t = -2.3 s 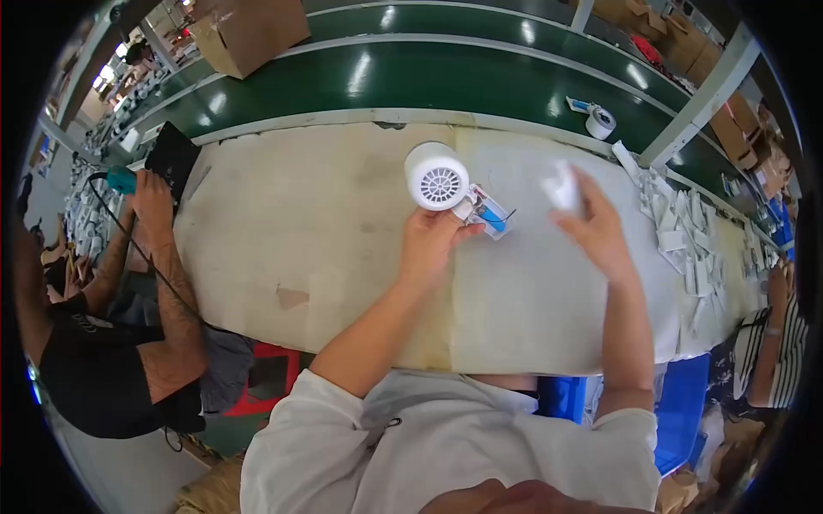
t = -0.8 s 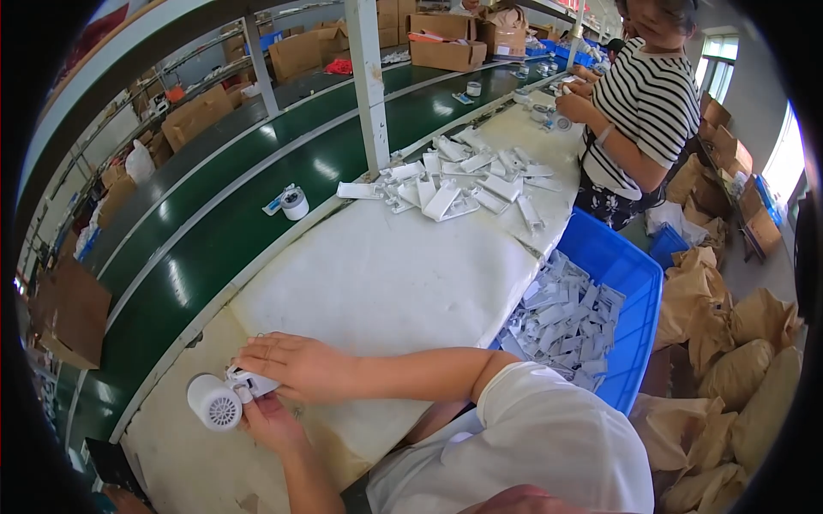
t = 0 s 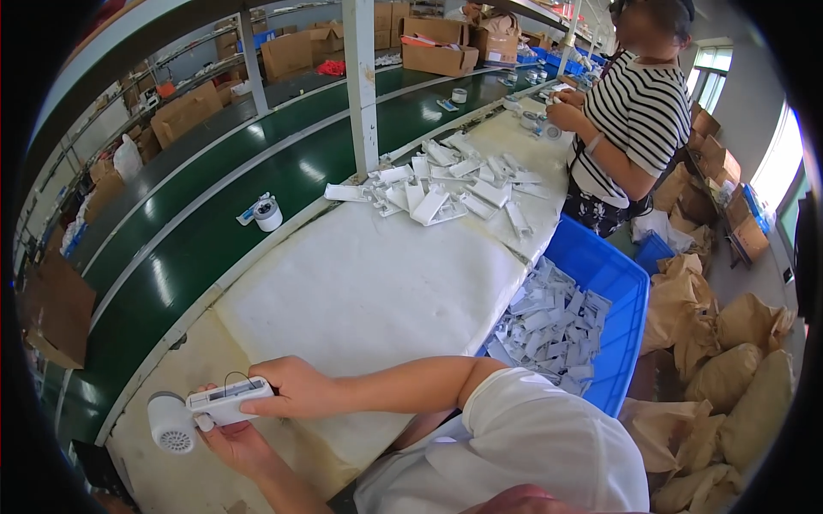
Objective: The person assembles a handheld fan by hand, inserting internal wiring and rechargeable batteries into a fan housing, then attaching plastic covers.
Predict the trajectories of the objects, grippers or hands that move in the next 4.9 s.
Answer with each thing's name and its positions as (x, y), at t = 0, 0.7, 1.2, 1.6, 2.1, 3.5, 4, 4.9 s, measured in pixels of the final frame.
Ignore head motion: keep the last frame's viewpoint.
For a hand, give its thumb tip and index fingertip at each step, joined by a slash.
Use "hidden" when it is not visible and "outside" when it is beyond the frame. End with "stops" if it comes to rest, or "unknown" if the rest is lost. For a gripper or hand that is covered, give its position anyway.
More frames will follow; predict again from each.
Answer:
white handheld fan: (190, 414) (201, 415) (202, 410) (205, 410) (232, 399) (235, 397) (236, 395) (233, 369)
white plastic handle cover: (231, 406) (241, 408) (243, 413) (249, 414) (271, 418) (275, 419) (273, 418) (270, 379)
left hand: (199, 421)/(195, 394) (208, 417)/(200, 391) (207, 411)/(205, 391) (207, 409)/(209, 390) (228, 403)/(236, 385) (231, 404)/(245, 388) (232, 404)/(244, 386) (245, 377)/(243, 356)
right hand: (246, 403)/(265, 392) (261, 411)/(276, 397) (264, 423)/(275, 409) (264, 386)/(284, 386) (261, 377)/(259, 359) (266, 392)/(268, 386) (266, 391)/(268, 386) (284, 392)/(246, 360)

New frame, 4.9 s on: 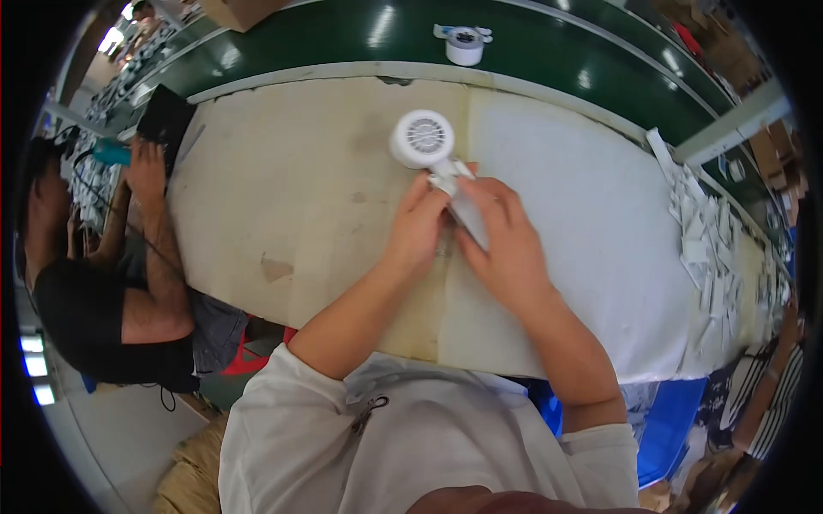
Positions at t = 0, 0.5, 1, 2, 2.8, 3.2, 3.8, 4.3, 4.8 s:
white handheld fan: (438, 164) (455, 161) (455, 159) (454, 160) (415, 191) (308, 141) hidden hidden (214, 119)
white plastic handle cover: (465, 212) (460, 209) (461, 207) (458, 209) (447, 226) (315, 190) hidden hidden (207, 141)
white handheld fan: (463, 42) (463, 42) (463, 42) (463, 42) (463, 42) (463, 42) (463, 42) (331, 45) (425, 131)
left hand: (443, 184)/(458, 162) (451, 193)/(443, 147) (456, 196)/(446, 147) (460, 199)/(450, 149) (441, 187)/(437, 167) (297, 145)/(292, 121) (288, 53)/(275, 37) (331, 48)/(326, 25) (416, 129)/(398, 103)
right hand: (463, 235)/(470, 175) (489, 201)/(470, 181) (491, 204)/(469, 181) (493, 207)/(471, 181) (454, 240)/(461, 187) (412, 254)/(417, 198) (416, 253)/(415, 225) (416, 249)/(416, 224) (452, 227)/(507, 153)

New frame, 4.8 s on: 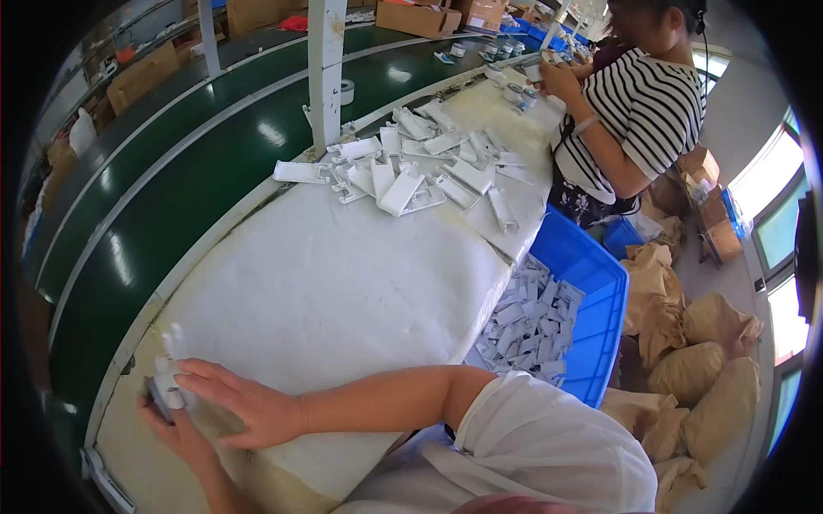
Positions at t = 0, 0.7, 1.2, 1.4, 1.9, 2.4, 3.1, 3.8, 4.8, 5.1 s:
white handheld fan: (167, 383) (205, 361) (203, 414) (206, 418) (236, 405) (244, 415) (199, 420) (158, 469) (163, 465) (165, 474)
white plastic handle cover: hidden hidden hidden hidden hidden hidden (383, 217) (186, 448) (210, 458) (212, 462)
left hand: (159, 396)/(140, 385) (166, 413)/(162, 388) (184, 409)/(185, 385) (188, 418)/(192, 393) (232, 412)/(233, 395) (271, 425)/(256, 409) (215, 400)/(226, 380) (184, 423)/(176, 401) (196, 433)/(172, 404) (199, 443)/(167, 412)
right hand: (227, 438)/(182, 379) (224, 339)/(192, 305) (218, 363)/(202, 338) (234, 372)/(214, 337) (266, 368)/(233, 346) (277, 402)/(228, 369) (394, 178)/(423, 157) (232, 420)/(182, 401) (240, 442)/(195, 436) (240, 446)/(195, 441)

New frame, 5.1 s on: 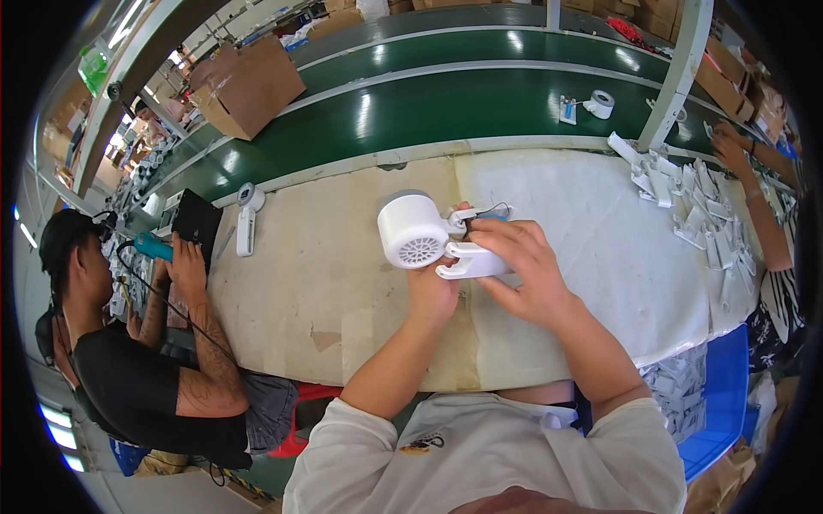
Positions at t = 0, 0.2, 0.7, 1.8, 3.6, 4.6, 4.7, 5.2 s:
white handheld fan: (433, 227) (437, 229) (427, 224) (405, 229) (293, 233) stops
white plastic handle cover: (475, 261) (475, 261) (483, 238) (455, 242) (281, 256) stops
white handheld fan: (589, 107) (589, 107) (589, 107) (589, 107) (494, 240) (504, 244) (504, 242) (502, 250)
left hand: (454, 246)/(436, 208) (455, 249)/(437, 210) (437, 230)/(434, 203) (428, 233)/(423, 209) (456, 217)/(489, 224) (490, 259)/(488, 246) (488, 261)/(483, 242) (483, 270)/(479, 256)
right hand: (487, 277)/(478, 236) (489, 277)/(479, 236) (497, 256)/(489, 208) (486, 245)/(481, 239) (525, 235)/(515, 208) (538, 247)/(527, 215) (539, 248)/(529, 212) (529, 271)/(528, 215)

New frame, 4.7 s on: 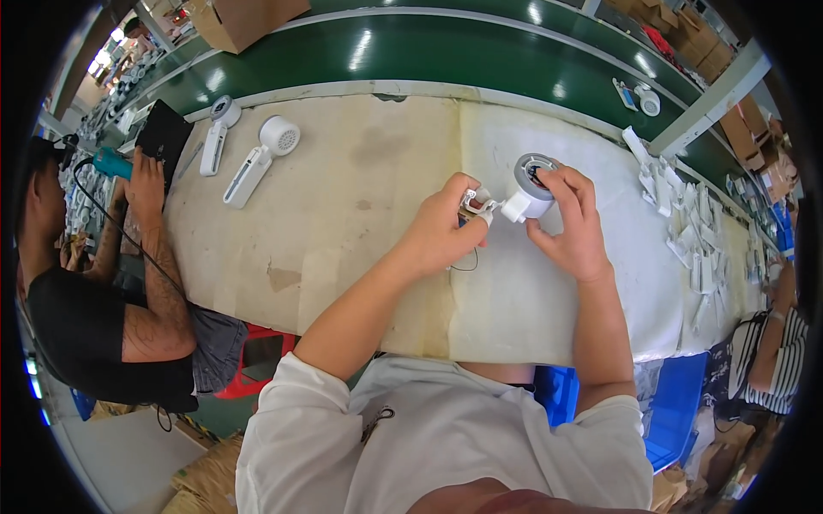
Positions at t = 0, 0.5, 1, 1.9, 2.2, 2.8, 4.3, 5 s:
white handheld fan: (509, 203) (508, 211) (508, 207) (514, 217) (524, 245) (477, 182) (422, 170) (331, 134)
white plastic handle cover: hidden hidden hidden hidden hidden (659, 180) (473, 189) (359, 185)
left hand: (483, 220)/(480, 198) (475, 228)/(472, 211) (472, 223)/(469, 206) (480, 235)/(477, 218) (480, 265)/(480, 243) (470, 185)/(491, 188) (442, 178)/(431, 149) (331, 162)/(325, 136)
right hand: (538, 218)/(540, 178) (526, 240)/(540, 181) (537, 220)/(535, 192) (537, 243)/(535, 192) (537, 259)/(521, 217) (660, 183)/(674, 178) (490, 208)/(487, 181) (501, 147)/(503, 133)

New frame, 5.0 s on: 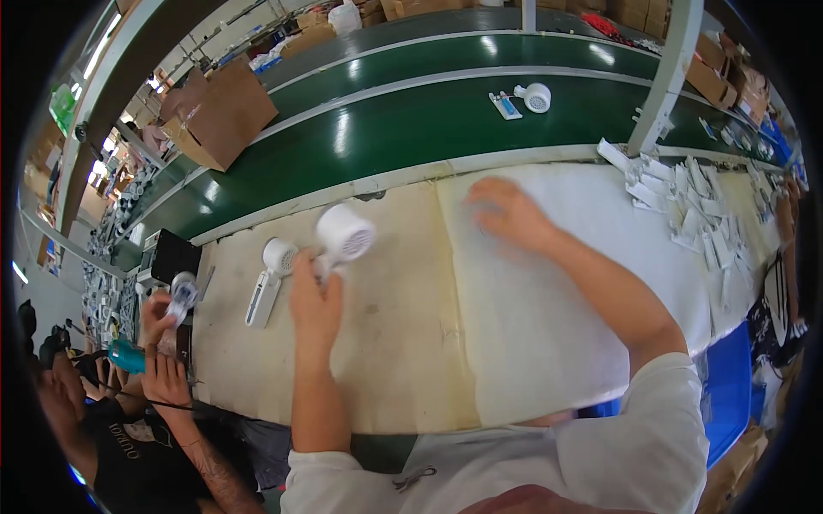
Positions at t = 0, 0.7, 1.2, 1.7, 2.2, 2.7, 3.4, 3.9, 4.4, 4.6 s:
white handheld fan: (334, 248) (295, 272) stops
white plastic handle cover: (371, 288) (289, 303) stops
white handheld fan: (525, 99) (492, 103) (411, 400) (434, 390) (460, 365) (616, 404) (455, 359) (419, 362) (426, 395) (469, 441)
white plastic handle cover: hidden hidden hidden hidden hidden hidden (658, 173) (500, 284) (485, 283) (470, 275)
left hand: (341, 272)/(330, 249) (377, 265)/(377, 253) (432, 248)/(456, 236) (456, 272)/(480, 264) (487, 298)/(488, 282) (507, 336)/(503, 316) (479, 267)/(493, 260) (454, 258)/(460, 241) (461, 268)/(460, 249) (433, 273)/(426, 248)
right hand: (491, 217)/(489, 201) (509, 120)/(506, 119) (504, 315)/(512, 232) (529, 299)/(520, 237) (544, 272)/(536, 245) (554, 313)/(532, 279) (644, 197)/(647, 181) (509, 293)/(501, 245) (489, 292)/(486, 244) (493, 287)/(497, 263)

